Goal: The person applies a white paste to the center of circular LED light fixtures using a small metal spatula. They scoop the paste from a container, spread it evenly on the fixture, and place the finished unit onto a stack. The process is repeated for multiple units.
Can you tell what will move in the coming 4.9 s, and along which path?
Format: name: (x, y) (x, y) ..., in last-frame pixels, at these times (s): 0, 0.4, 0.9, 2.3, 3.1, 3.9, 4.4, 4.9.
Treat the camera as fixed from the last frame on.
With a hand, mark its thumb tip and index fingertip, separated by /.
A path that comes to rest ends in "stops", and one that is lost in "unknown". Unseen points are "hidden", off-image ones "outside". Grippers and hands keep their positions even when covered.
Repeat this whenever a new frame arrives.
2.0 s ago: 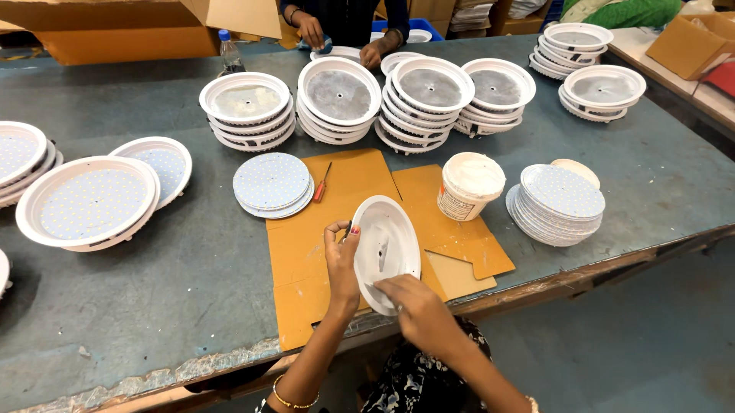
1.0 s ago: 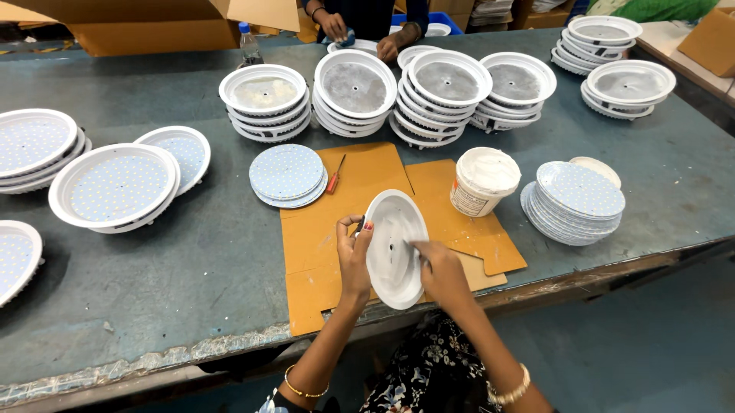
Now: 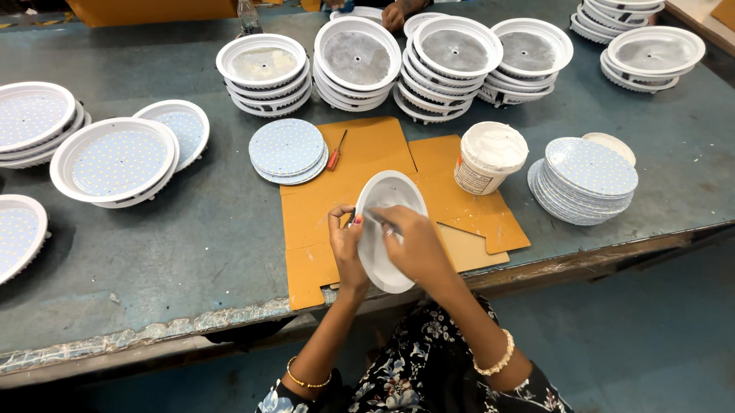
round white light housing: (390, 232) (371, 220) (372, 225) (367, 222) (378, 220) (379, 212) (374, 215) (374, 215)
small metal spatula: (382, 224) (420, 222) (489, 133) (393, 197) (397, 218) (393, 253) (497, 134) (480, 143)
left hand: (357, 223)/(352, 209) (321, 202)/(337, 195) (320, 211)/(337, 201) (322, 209)/(332, 200) (344, 206)/(342, 200) (333, 190)/(342, 189) (318, 164)/(283, 153) (324, 156)/(281, 122)
right hand: (386, 233)/(373, 214) (431, 232)/(416, 220) (486, 143)/(494, 127) (407, 210)/(390, 193) (414, 224)/(393, 213) (414, 254)/(389, 242) (501, 133)/(496, 126) (481, 143)/(478, 137)

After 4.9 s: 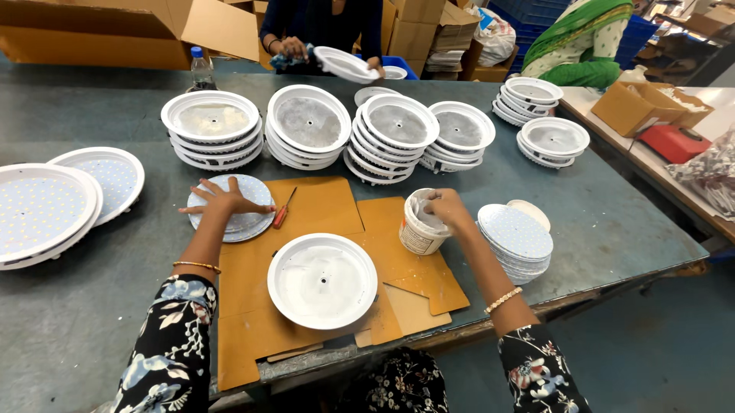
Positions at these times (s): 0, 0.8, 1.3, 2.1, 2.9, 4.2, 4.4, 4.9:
small metal spatula: (425, 208) (424, 200) (439, 199) (300, 263) (342, 260) (338, 275) (330, 285) (350, 297)
round LED board: (230, 203) (229, 198) (239, 173) (280, 287) (294, 302) (300, 300) (296, 299) (312, 284)
left hand: (273, 214)/(230, 177) (270, 203)/(220, 169) (247, 165)/(235, 153) (230, 290)/(282, 258) (278, 321)/(306, 271) (255, 271)/(306, 257) (253, 272)/(301, 258) (283, 275)/(318, 262)
right hand: (426, 208)/(423, 201) (423, 200)/(422, 194) (441, 199)/(438, 186) (308, 296)/(301, 259) (337, 257)/(331, 260) (355, 286)/(334, 267) (350, 299)/(327, 278) (348, 298)/(341, 280)

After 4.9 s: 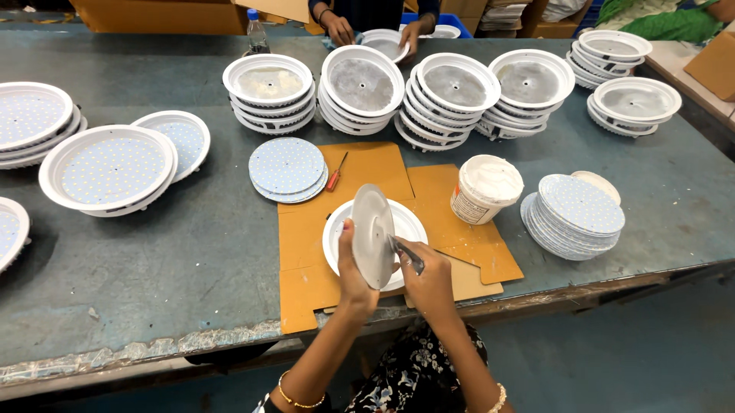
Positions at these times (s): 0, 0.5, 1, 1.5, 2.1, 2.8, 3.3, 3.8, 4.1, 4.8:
small metal spatula: (405, 254) (406, 271) (407, 237) (401, 262) (389, 271) (410, 238) (388, 292) (389, 286) (464, 231) (462, 236)
round LED board: (373, 236) (382, 235) (377, 244) (372, 241) (383, 240) (384, 257) (384, 259) (374, 250) (383, 216) (368, 243)
left hand: (343, 229)/(373, 220) (373, 255)/(378, 214) (355, 255)/(373, 239) (350, 248)/(381, 240) (351, 235)/(385, 228) (338, 222)/(391, 222) (341, 227)/(390, 227) (330, 227)/(370, 217) (396, 244)/(385, 205) (325, 250)/(323, 245)
right hand: (403, 254)/(397, 237) (397, 268)/(396, 267) (405, 239)/(398, 223) (396, 263)/(391, 248) (398, 272)/(381, 253) (417, 247)/(396, 230) (411, 293)/(389, 271) (408, 293)/(395, 275) (460, 234)/(461, 222) (461, 237)/(463, 227)

